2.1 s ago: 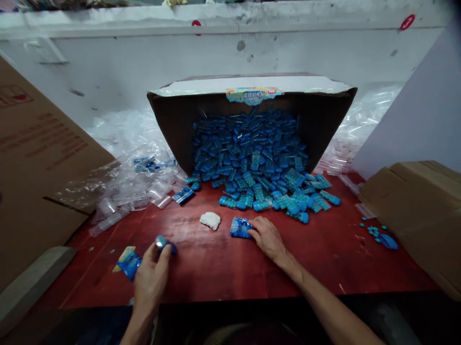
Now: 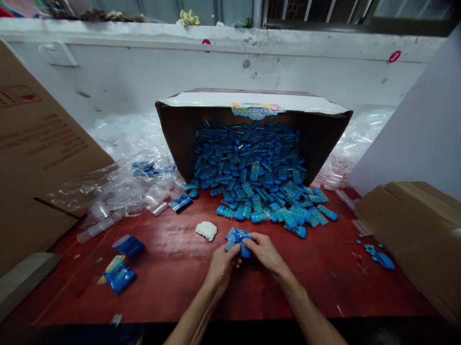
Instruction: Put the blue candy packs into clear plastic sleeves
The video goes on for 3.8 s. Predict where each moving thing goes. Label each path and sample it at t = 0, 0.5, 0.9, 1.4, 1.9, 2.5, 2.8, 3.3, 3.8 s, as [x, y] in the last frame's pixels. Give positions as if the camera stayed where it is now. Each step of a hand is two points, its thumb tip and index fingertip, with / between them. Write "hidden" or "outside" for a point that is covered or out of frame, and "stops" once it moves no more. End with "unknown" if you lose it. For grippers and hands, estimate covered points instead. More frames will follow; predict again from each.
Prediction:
blue printed plastic sleeve: [242, 243] [247, 241] [250, 245] [248, 246] [247, 247] [244, 251] [243, 252] [244, 251] [245, 256]
blue candy pack: hidden hidden hidden hidden hidden [271, 237] [267, 245] [264, 249] [253, 260]
left hand: [241, 245]/[239, 249] [249, 238]/[246, 246] [248, 241]/[246, 249] [247, 247]/[244, 253] [239, 245]/[239, 255] stops
right hand: [246, 237]/[244, 241] [252, 236]/[251, 246] [254, 236]/[259, 249] [249, 241]/[250, 233] [256, 225]/[254, 215] [273, 234]/[271, 222] [268, 244]/[270, 230] [268, 250]/[273, 237] [256, 268]/[262, 259]

